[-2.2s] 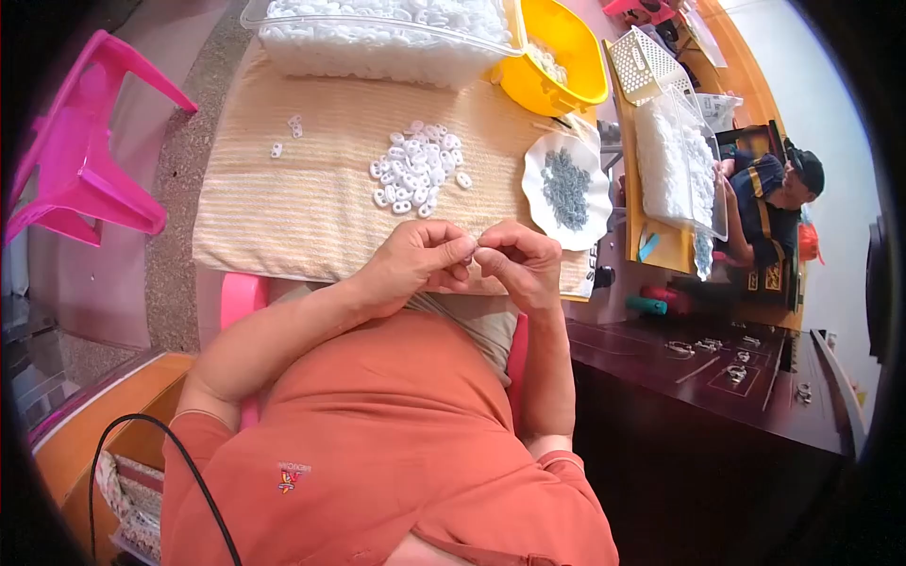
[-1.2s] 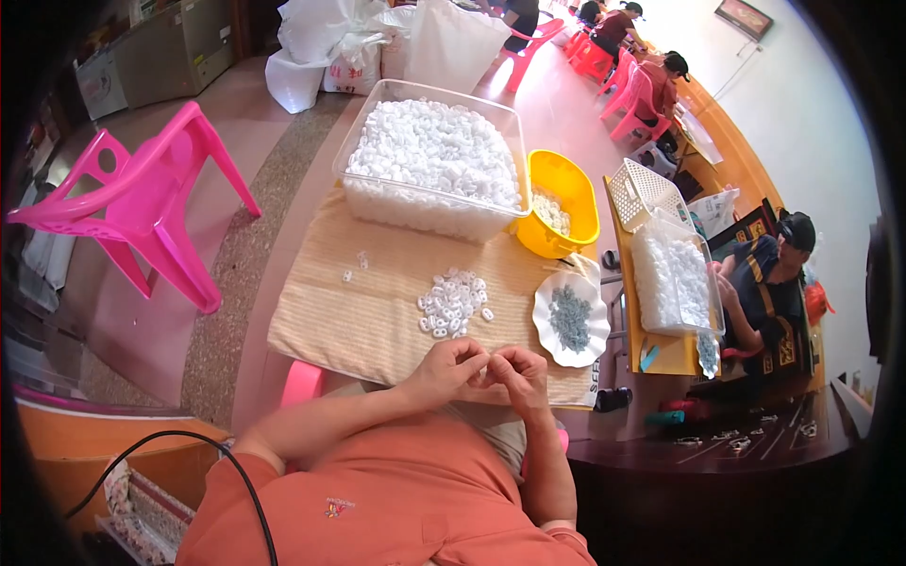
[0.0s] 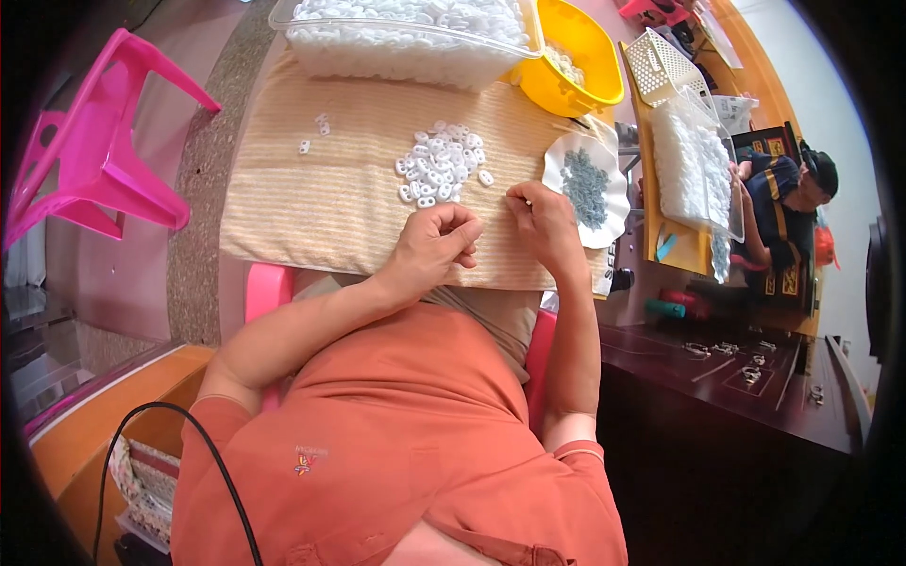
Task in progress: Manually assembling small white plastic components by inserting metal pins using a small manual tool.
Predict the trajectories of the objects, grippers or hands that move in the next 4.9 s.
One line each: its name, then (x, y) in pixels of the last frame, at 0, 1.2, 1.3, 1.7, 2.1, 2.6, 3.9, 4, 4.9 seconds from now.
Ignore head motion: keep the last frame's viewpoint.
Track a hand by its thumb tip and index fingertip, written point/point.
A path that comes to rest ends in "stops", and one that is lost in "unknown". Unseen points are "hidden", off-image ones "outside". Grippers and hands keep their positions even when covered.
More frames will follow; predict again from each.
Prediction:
right hand: (517, 199)/(516, 192) (494, 236)/(491, 230) (494, 236)/(491, 230) (499, 231)/(494, 229) (496, 233)/(490, 230) (497, 233)/(492, 232) (494, 240)/(490, 239) stops

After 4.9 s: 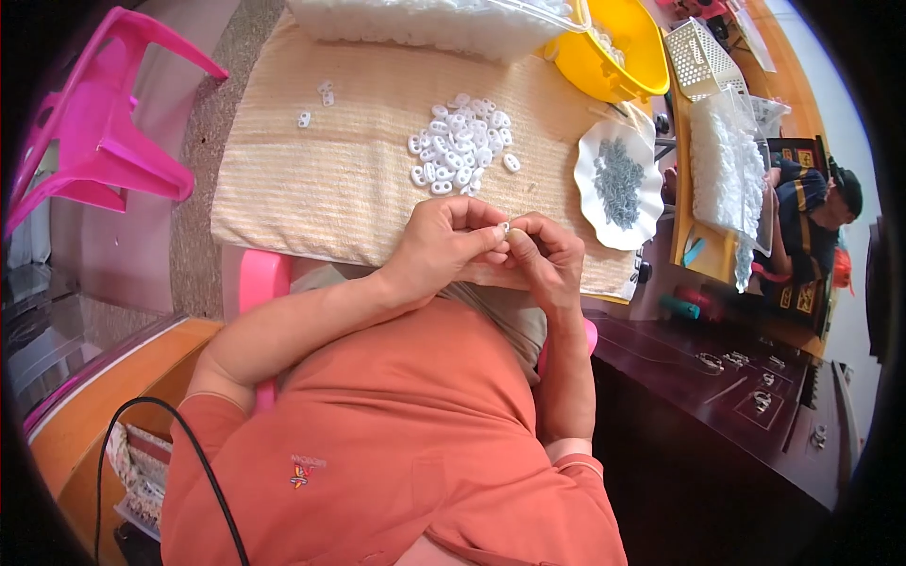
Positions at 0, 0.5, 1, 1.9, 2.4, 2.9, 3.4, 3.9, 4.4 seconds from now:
white oval plastic shell: (511, 163) (511, 163) hidden hidden (526, 179) (524, 191) (523, 203) (521, 215) (530, 215)
right hand: (512, 234)/(506, 233) (532, 209)/(528, 202) (516, 168)/(519, 160) (523, 167)/(519, 155) (529, 192)/(530, 172) (524, 224)/(520, 212) (514, 231)/(513, 218) (518, 231)/(518, 213) (526, 226)/(528, 205)

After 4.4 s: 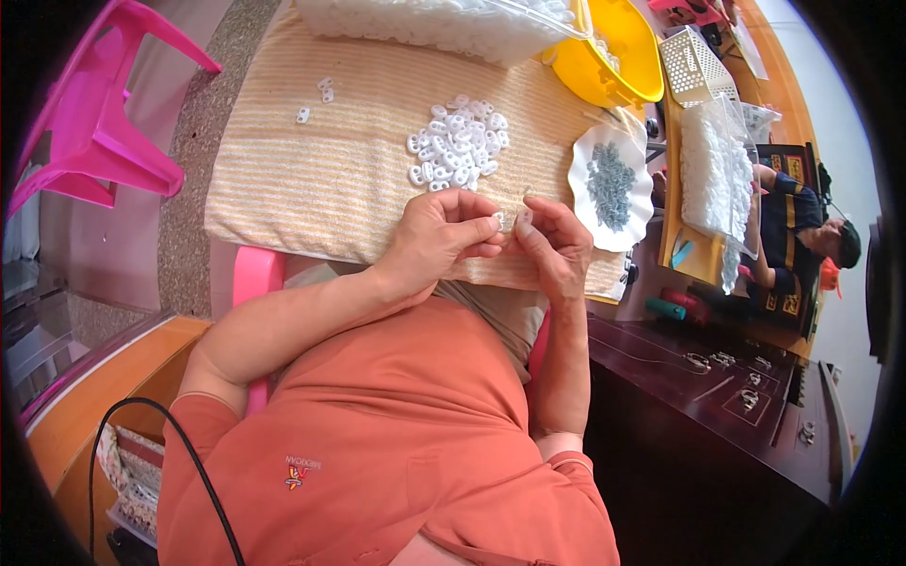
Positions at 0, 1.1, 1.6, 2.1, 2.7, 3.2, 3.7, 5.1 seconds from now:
small white plastic insert: hidden hidden hidden hidden (501, 225) (502, 227) (506, 229) (515, 239)
white oval plastic shell: (525, 216) (518, 220) (520, 223) (516, 225) (510, 227) (510, 227) (513, 230) (522, 240)
right hand: (521, 227)/(523, 206) (516, 235)/(519, 206) (517, 236)/(519, 209) (514, 238)/(516, 211) (508, 240)/(510, 212) (507, 241)/(509, 214) (510, 242)/(511, 215) (512, 250)/(518, 230)

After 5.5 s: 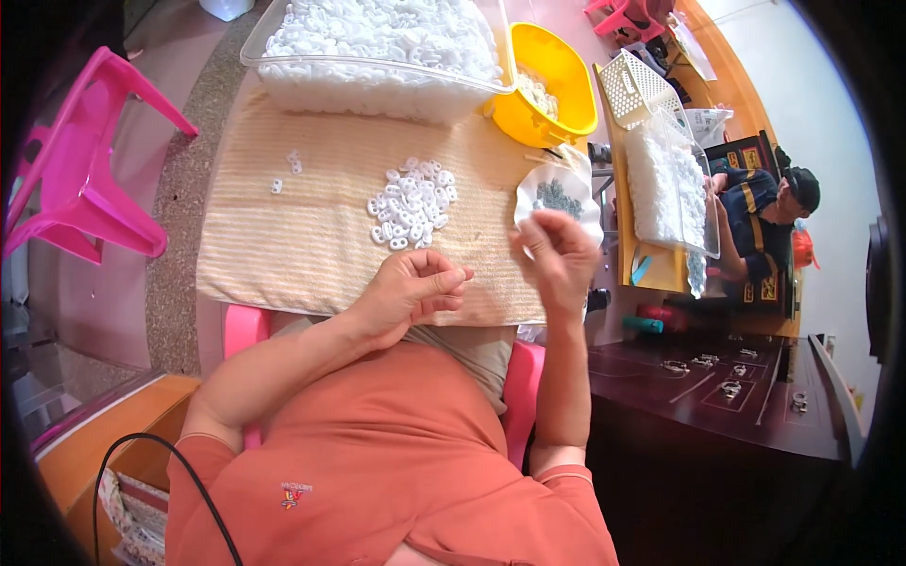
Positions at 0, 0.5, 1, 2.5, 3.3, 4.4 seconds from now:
left hand: (456, 272)/(456, 276) (460, 272)/(457, 276) (459, 272)/(455, 275) (460, 272)/(456, 276) (465, 280)/(459, 281) (299, 156)/(290, 151)
right hand: (528, 225)/(531, 216) (527, 158)/(529, 141) (460, 206)/(456, 191) (457, 213)/(451, 203) (492, 229)/(492, 219) (480, 244)/(485, 241)

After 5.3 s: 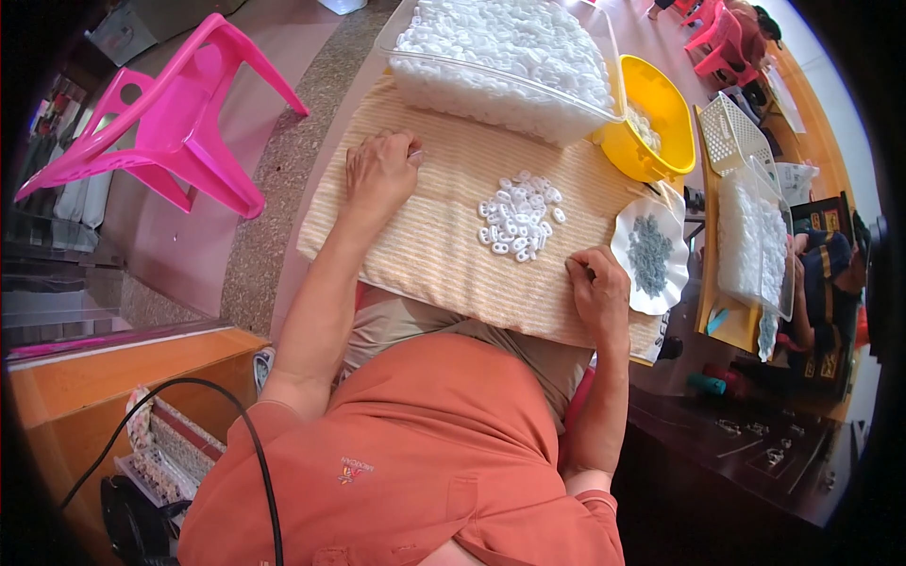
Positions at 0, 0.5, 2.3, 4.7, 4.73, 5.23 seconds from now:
left hand: (418, 154)/(412, 145) (460, 159)/(459, 149) unknown
right hand: (575, 264)/(579, 263) (580, 263)/(582, 258) (557, 264)/(552, 264) (555, 268)/(548, 273) (555, 268)/(547, 272) (572, 229)/(572, 220)

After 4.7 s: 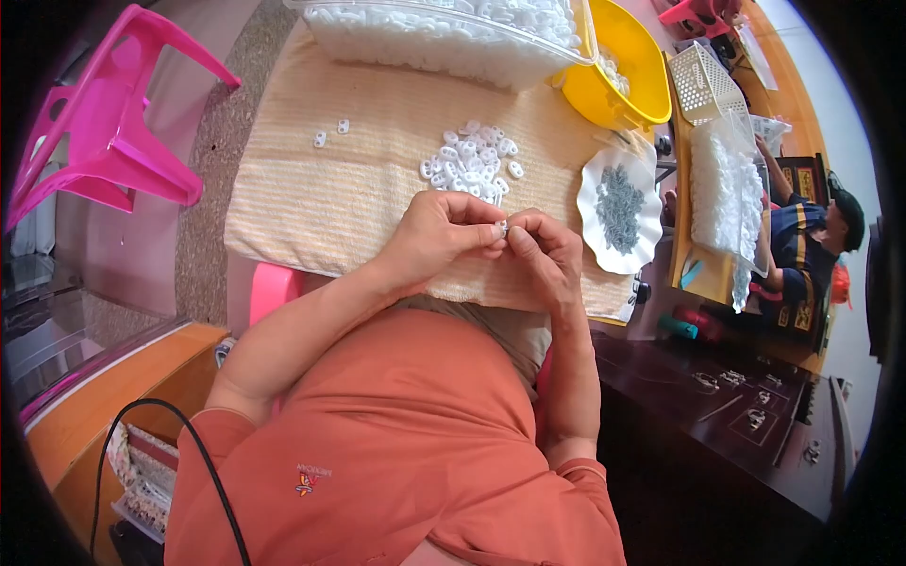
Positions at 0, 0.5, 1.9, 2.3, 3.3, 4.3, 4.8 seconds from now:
white oval plastic shell: (515, 170) (515, 170) (538, 204) (525, 207) (520, 227) (516, 231) (513, 233)
right hand: (515, 230)/(506, 235) (532, 183)/(531, 173) (531, 203)/(535, 192) (528, 213)/(530, 198) (518, 240)/(520, 212) (515, 247)/(517, 219) (513, 250)/(513, 222)

